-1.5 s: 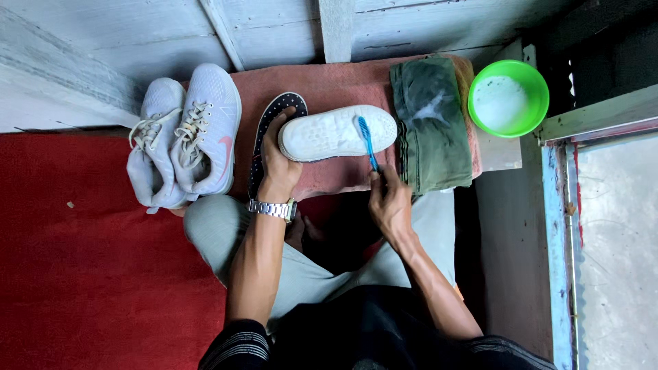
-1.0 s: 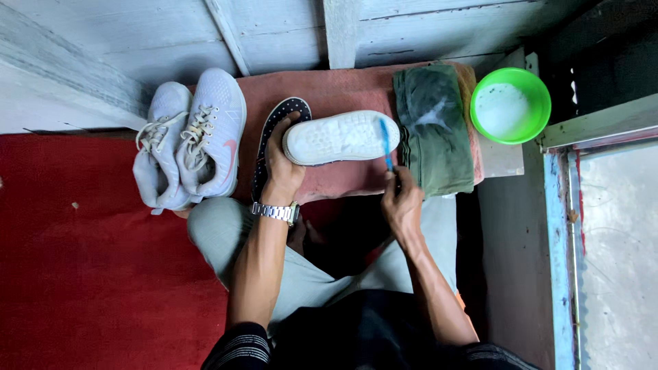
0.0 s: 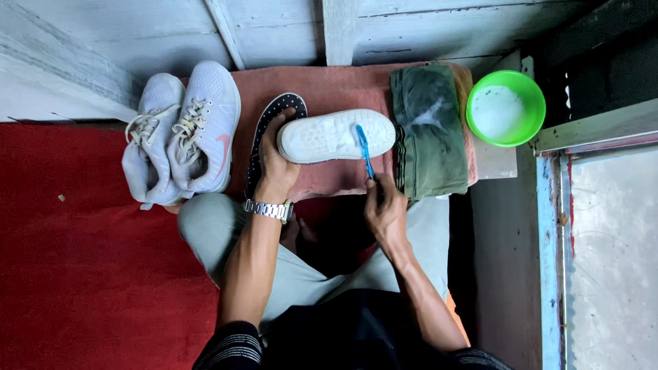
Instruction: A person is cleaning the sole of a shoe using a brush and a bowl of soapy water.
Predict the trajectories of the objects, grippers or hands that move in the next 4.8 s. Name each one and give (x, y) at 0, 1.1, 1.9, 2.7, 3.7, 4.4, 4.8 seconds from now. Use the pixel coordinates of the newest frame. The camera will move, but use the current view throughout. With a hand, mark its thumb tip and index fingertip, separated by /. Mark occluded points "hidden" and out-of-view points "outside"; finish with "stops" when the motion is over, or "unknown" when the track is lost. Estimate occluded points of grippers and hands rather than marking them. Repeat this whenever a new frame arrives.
blue toothbrush: (367, 157) (361, 156) (365, 154) (362, 158) (373, 152) (385, 151) (385, 153)
right hand: (370, 182)/(369, 181) (366, 182)/(364, 179) (369, 180)/(366, 178) (364, 186)/(362, 181) (376, 178)/(372, 176) (387, 176)/(383, 173) (386, 178)/(382, 174)

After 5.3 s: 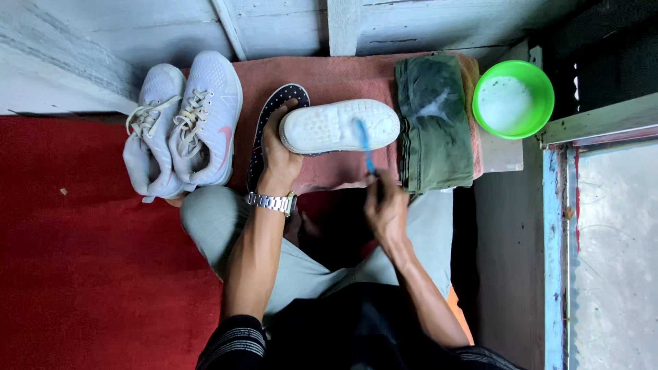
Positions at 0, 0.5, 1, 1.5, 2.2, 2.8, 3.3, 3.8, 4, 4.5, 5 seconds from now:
blue toothbrush: (368, 151) (372, 151) (397, 145) (384, 153) (391, 148) (400, 139) (379, 136) (394, 136) (370, 134) (356, 134) (330, 139)
right hand: (372, 179)/(368, 175) (375, 177)/(373, 171) (400, 170)/(395, 169) (384, 176)/(381, 174) (389, 175)/(387, 170) (401, 167)/(398, 163) (381, 163)/(382, 162) (395, 160)/(391, 160) (373, 164)/(370, 158) (361, 164)/(362, 157) (337, 170)/(338, 164)

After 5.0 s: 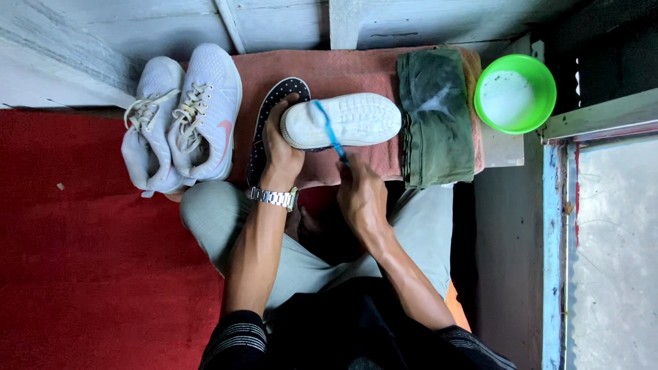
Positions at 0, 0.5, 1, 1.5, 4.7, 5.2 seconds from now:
blue toothbrush: (332, 134) (315, 142) (336, 136) (344, 132) (389, 141) (366, 151)
right hand: (339, 165)/(340, 159) (329, 171)/(327, 166) (347, 166)/(344, 159) (353, 162)/(350, 157) (389, 167)/(387, 161) (372, 176)/(371, 168)

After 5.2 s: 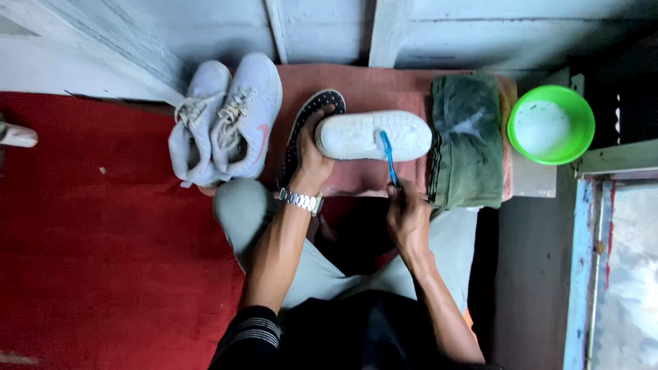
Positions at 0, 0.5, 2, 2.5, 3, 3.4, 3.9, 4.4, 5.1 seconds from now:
blue toothbrush: (391, 162) (406, 156) (419, 150) (397, 156) (390, 160) (423, 158) (430, 161) (367, 148) (341, 155)
right hand: (394, 187)/(394, 179) (406, 180)/(404, 175) (415, 177)/(412, 172) (395, 183)/(395, 177) (387, 185)/(386, 181) (418, 182)/(415, 178) (424, 183)/(421, 180) (373, 178)/(369, 174) (347, 179)/(341, 179)

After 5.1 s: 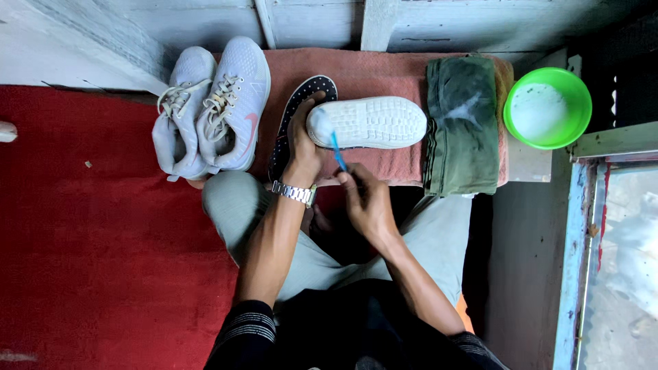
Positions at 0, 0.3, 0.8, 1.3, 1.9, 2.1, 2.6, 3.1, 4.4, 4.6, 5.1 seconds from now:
blue toothbrush: (336, 147) (365, 145) (341, 143) (363, 139) (388, 143) (400, 140) (373, 136) (394, 135) (386, 142) (379, 142) (386, 136)
left hand: (314, 114)/(321, 102) (310, 110)/(319, 100) (311, 110)/(318, 99) (313, 111)/(318, 99) (313, 110)/(316, 97) (315, 110)/(316, 98) (314, 109)/(313, 96) (316, 110)/(313, 96) (316, 106)/(316, 94) (320, 112)/(320, 98) (311, 100)/(322, 94)
right hand: (343, 172)/(336, 172) (369, 170)/(364, 168) (354, 172)/(350, 167) (371, 169)/(368, 162) (400, 172)/(396, 164) (407, 172)/(403, 163) (384, 169)/(379, 160) (398, 168)/(390, 160) (393, 170)/(384, 164) (387, 172)/(378, 166) (396, 166)/(386, 161)

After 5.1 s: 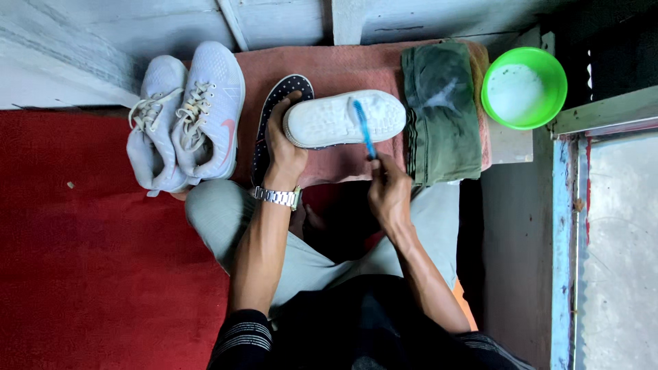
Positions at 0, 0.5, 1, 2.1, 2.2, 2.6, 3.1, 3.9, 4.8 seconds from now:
blue toothbrush: (366, 133) (381, 124) (368, 131) (393, 138) (406, 132) (398, 136) (392, 140) (392, 137) (373, 146)
left hand: (287, 102)/(298, 95) (291, 111)/(297, 97) (297, 114)/(296, 99) (300, 114)/(293, 99) (305, 118)/(294, 101) (308, 119)/(294, 101) (304, 119)/(290, 101) (289, 107)/(296, 97) (300, 116)/(289, 99)
right hand: (378, 161)/(369, 158) (386, 153)/(376, 153) (380, 158)/(371, 156) (401, 159)/(391, 160) (407, 157)/(397, 158) (402, 160)/(393, 162) (399, 163)/(391, 163) (394, 165)/(387, 163) (383, 173)/(375, 172)

